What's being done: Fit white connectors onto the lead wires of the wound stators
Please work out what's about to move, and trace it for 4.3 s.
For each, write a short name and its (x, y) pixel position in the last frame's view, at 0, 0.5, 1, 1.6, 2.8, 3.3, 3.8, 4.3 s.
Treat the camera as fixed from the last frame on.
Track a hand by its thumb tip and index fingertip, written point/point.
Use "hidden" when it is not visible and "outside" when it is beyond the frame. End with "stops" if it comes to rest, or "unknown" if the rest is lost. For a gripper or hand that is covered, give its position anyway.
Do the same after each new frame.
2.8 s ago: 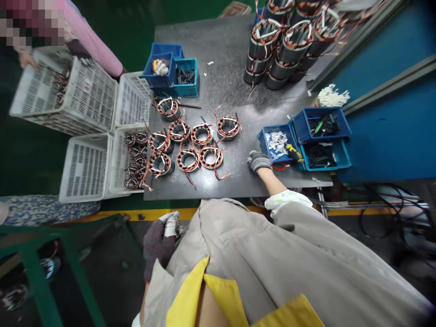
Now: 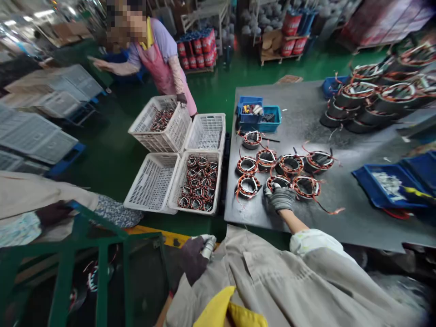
left hand: (209, 238)/(212, 238) (214, 216)/(215, 217) (181, 196)/(182, 199) (181, 202)/(185, 204) (206, 169)/(205, 168) unknown
right hand: (267, 188)/(275, 186) (239, 186)/(244, 181) (239, 186)/(249, 186) (218, 177)/(223, 172) unknown

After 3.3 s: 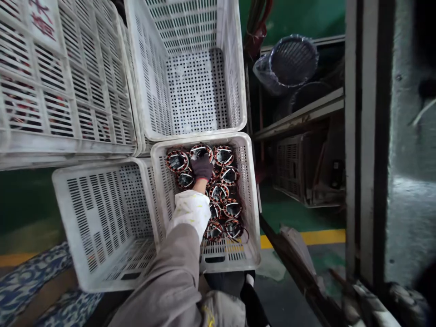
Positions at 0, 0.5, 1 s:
wound stator with copper coils and lead wires: (210, 173) (228, 197) (262, 243)

